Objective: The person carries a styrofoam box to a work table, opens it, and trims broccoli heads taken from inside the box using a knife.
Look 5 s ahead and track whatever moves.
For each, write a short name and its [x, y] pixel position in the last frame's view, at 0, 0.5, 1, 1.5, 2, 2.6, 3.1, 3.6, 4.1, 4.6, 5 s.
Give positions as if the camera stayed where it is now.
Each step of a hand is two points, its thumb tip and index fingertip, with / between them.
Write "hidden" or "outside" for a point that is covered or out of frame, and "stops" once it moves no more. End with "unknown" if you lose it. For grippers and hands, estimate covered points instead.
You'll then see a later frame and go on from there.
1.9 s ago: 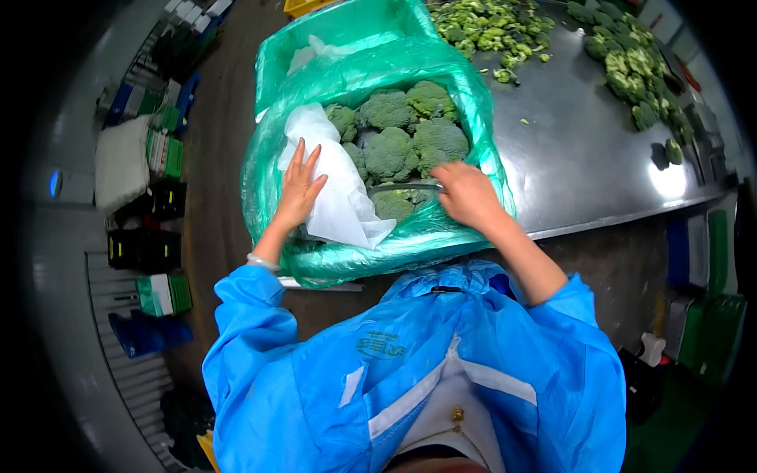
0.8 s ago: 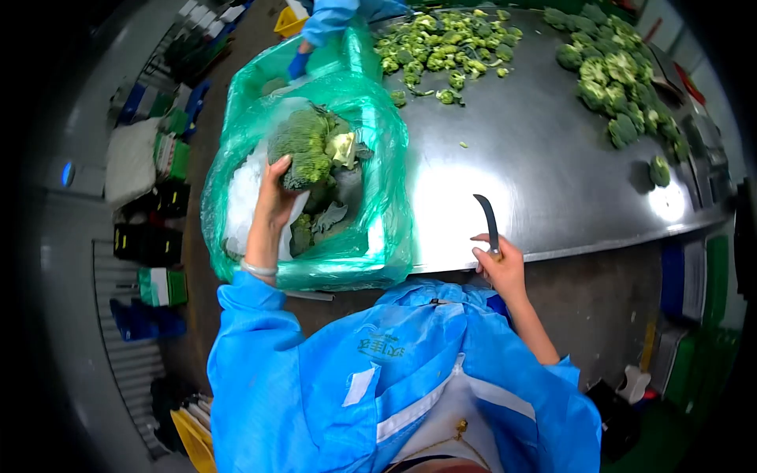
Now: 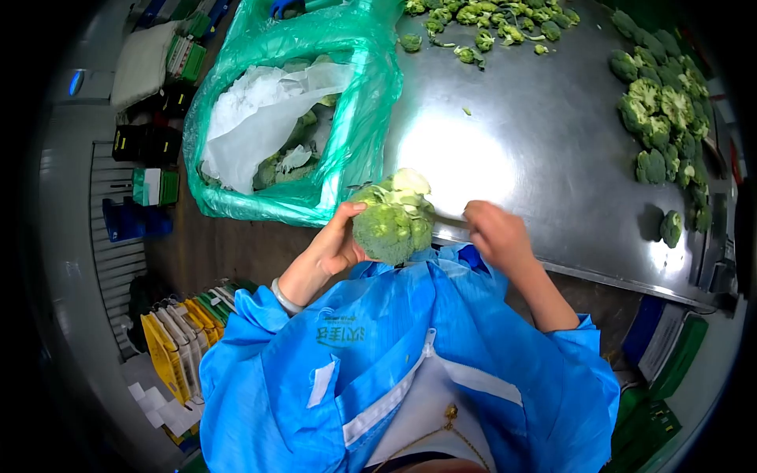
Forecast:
curved knife with wooden handle: [447, 220] [423, 227] [439, 211] [503, 160] [598, 218] [458, 162] [441, 180] [370, 123] [435, 158] [438, 203] [435, 161]
broccoli head: [393, 222] [398, 232] [380, 210] [479, 197] [649, 199] [660, 221] stops
broccoli head: hidden hidden hidden hidden [317, 76] [316, 72] [324, 79] [282, 102] [371, 194] [400, 208] [397, 177]
left hand: [363, 203]/[388, 201] [375, 217]/[382, 199] [379, 229]/[352, 177] [457, 220]/[456, 159] [318, 87]/[310, 55] [320, 94]/[323, 72] [322, 85]/[323, 51] [255, 111]/[257, 89] [359, 186]/[375, 181] [387, 203]/[399, 202] [408, 198]/[376, 155]
right hand: [469, 226]/[468, 213] [447, 233]/[450, 221] [451, 227]/[452, 219] [497, 189]/[484, 181] [625, 200]/[619, 192] [440, 169]/[440, 163] [423, 190]/[423, 181] [331, 183]/[365, 111] [407, 201]/[417, 166] [449, 207]/[444, 186] [421, 205]/[432, 172]

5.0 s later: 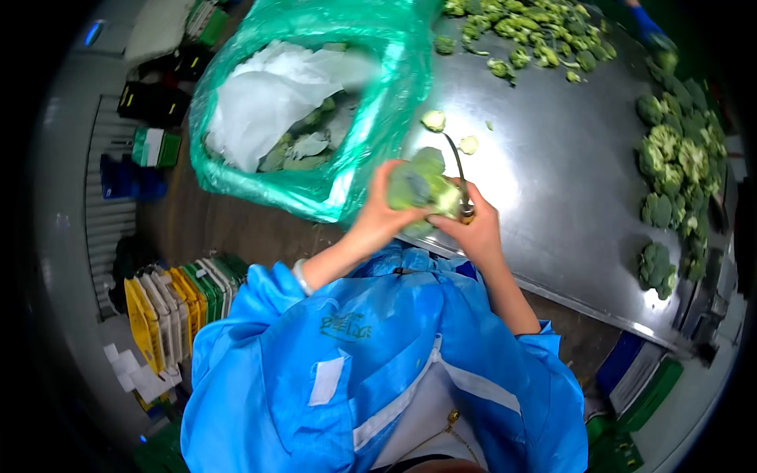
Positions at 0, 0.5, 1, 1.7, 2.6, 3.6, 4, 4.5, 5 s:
curved knife with wooden handle: [459, 177] [606, 267] [509, 202] [407, 215] [458, 175] [522, 208] [448, 166] [413, 170] [419, 221]
broccoli head: [422, 192] [629, 232] [595, 264] stops
broccoli head: hidden [357, 96] [325, 53] [370, 233] [399, 200] [641, 240] stops
broccoli head: hidden hidden hidden [303, 157] [303, 157] [306, 148] [246, 108] [376, 206] [398, 231]
left hand: [426, 212]/[398, 159] [350, 105]/[361, 91] [327, 72]/[320, 41] [341, 259]/[349, 217] [374, 228]/[393, 184] [305, 174]/[315, 137] [211, 136]/[237, 109] [368, 209]/[370, 167] [384, 223]/[389, 187]
right hand: [437, 221]/[453, 187] [631, 247]/[623, 242] [486, 205]/[491, 195] [429, 223]/[423, 205] [447, 224]/[454, 185] [516, 215]/[521, 200] [424, 204]/[432, 173] [392, 208]/[405, 171] [449, 225]/[445, 209]

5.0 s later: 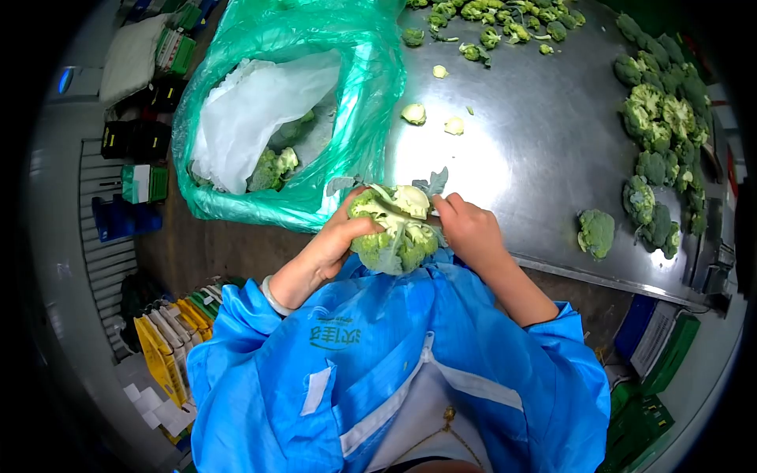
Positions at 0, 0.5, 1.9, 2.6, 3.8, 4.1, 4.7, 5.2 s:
curved knife with wooden handle: [414, 218] [426, 179] [514, 191] [561, 136] [187, 114] [186, 102] [410, 96] [361, 152]
white paper sheet with ice: [251, 116] [251, 116] [251, 116] [235, 115] [215, 145] [211, 142] [209, 132] [209, 132]
broccoli head: [394, 231] [359, 191] [483, 180] hidden hidden hidden hidden hidden
broccoli head: hidden hidden hidden hidden [280, 124] [280, 124] [272, 103] [341, 169]
left hand: [379, 225]/[378, 188] [355, 210]/[335, 147] [486, 203]/[473, 137] [292, 120]/[296, 87] [199, 144]/[198, 133] [193, 145]/[185, 138] [266, 115]/[250, 79] [307, 169]/[312, 139]
right hand: [444, 216]/[438, 201] [464, 195]/[453, 176] [496, 197]/[505, 179] [547, 140]/[547, 126] [199, 117]/[192, 112] [199, 107]/[191, 102] [404, 110]/[395, 96] [395, 158]/[389, 145]

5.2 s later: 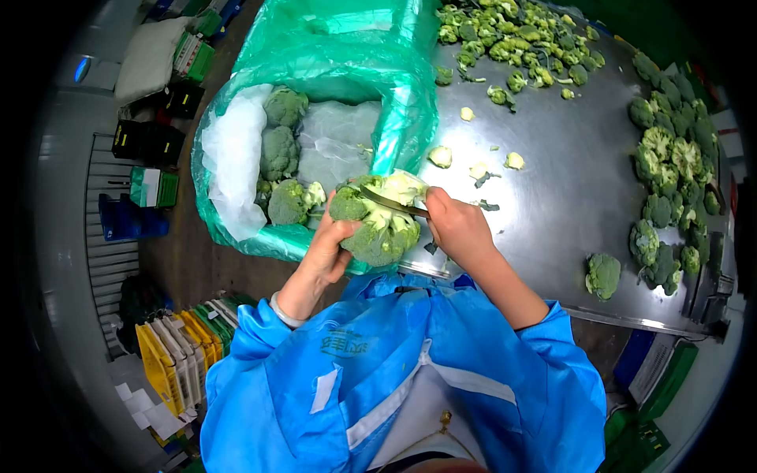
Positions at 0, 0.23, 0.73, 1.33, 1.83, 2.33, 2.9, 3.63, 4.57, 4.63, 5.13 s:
curved knife with wooden handle: [402, 207] [426, 226] [472, 204] [623, 252] [420, 242] [453, 263] [484, 241] [633, 245] [420, 170] [433, 191] [460, 295]
broccoli head: [378, 219] [385, 233] [429, 229] [638, 209] [640, 202] stops
broccoli head: [293, 201] [293, 201] [293, 201] [297, 198] [362, 236] [409, 269] [394, 223] [665, 216] hidden hidden hidden
broccoli head: [278, 153] [278, 153] [278, 153] [278, 153] [278, 153] [278, 153] [278, 153] [279, 147] [368, 206] [384, 220] [408, 282]
left hand: [353, 224]/[353, 188] [382, 250]/[363, 202] [434, 267]/[424, 198] [304, 220]/[288, 179] [347, 251]/[346, 196] [408, 284]/[399, 240] [398, 263]/[394, 231] [287, 162]/[300, 141] [330, 230]/[328, 175] [349, 241]/[353, 189] [388, 272]/[395, 246]
right hand: [434, 215]/[430, 203] [450, 238]/[447, 232] [455, 247]/[460, 217] [641, 222]/[640, 221] [451, 242]/[432, 217] [471, 267]/[468, 258] [478, 271]/[481, 243] [652, 207]/[652, 208] [410, 230]/[425, 186] [405, 237]/[425, 190] [479, 291]/[471, 275]

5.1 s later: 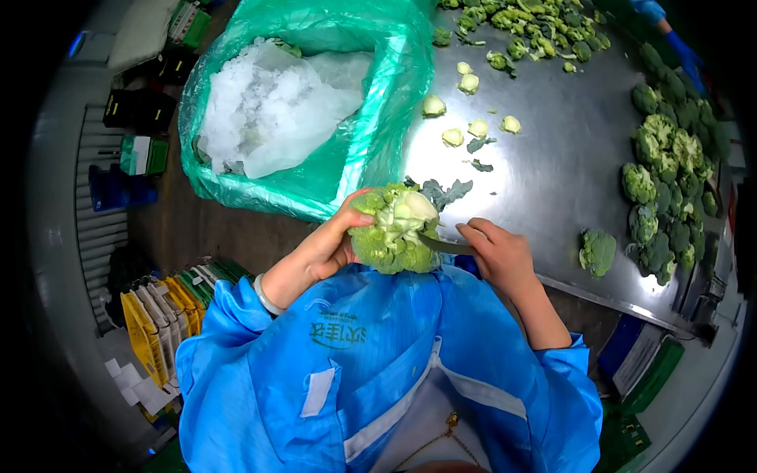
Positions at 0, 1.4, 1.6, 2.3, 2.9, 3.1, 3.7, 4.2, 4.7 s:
curved knife with wooden handle: [450, 247] [444, 231] [486, 207] [479, 125] [500, 148] [489, 154] [551, 237] [552, 223] [616, 192]
broccoli head: [393, 229] [405, 228] [389, 218] [388, 143] [368, 127] [426, 181] [503, 206] [518, 208] [526, 192]
left hand: [371, 213]/[380, 191] [386, 227]/[382, 198] [381, 231]/[367, 182] [393, 177]/[362, 113] [346, 131]/[341, 97] [394, 161]/[401, 140] [490, 217]/[485, 178] [515, 213]/[497, 181] [516, 160]/[517, 172]
right hand: [470, 244]/[462, 225] [463, 233]/[463, 230] [490, 230]/[483, 225] [472, 141]/[476, 123] [471, 159]/[489, 139] [466, 184]/[468, 149] [569, 243]/[567, 226] [553, 244]/[552, 231] [596, 195]/[594, 184]

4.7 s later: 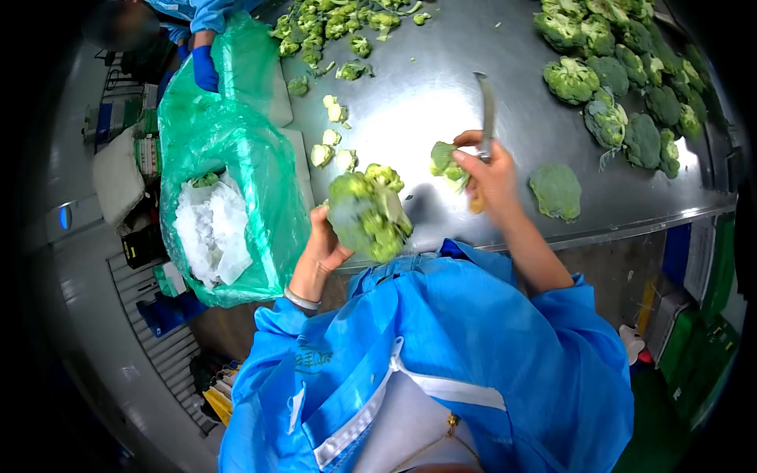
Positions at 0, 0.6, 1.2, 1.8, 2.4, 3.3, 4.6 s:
curved knife with wooden handle: [486, 136] [423, 190] [415, 227] [495, 220] [554, 214] [397, 178] [218, 236]
broccoli head: [369, 214] [375, 207] [365, 236] [382, 263] [546, 158] hidden hidden
broccoli floret: [450, 162] [430, 100] stops
broccoli floret: hidden hidden [369, 203] [421, 202] [452, 136] stops
left hand: [325, 204]/[367, 192] [347, 229]/[368, 200] [340, 255]/[360, 226] [370, 291]/[364, 224] [443, 201]/[445, 169] [222, 245]/[214, 234] [177, 248]/[171, 241]
right hand: [447, 165]/[453, 146] [410, 221]/[412, 198] [459, 227]/[441, 218] [491, 221]/[494, 209] [577, 163]/[564, 168] [386, 199]/[385, 191] [216, 249]/[213, 238]

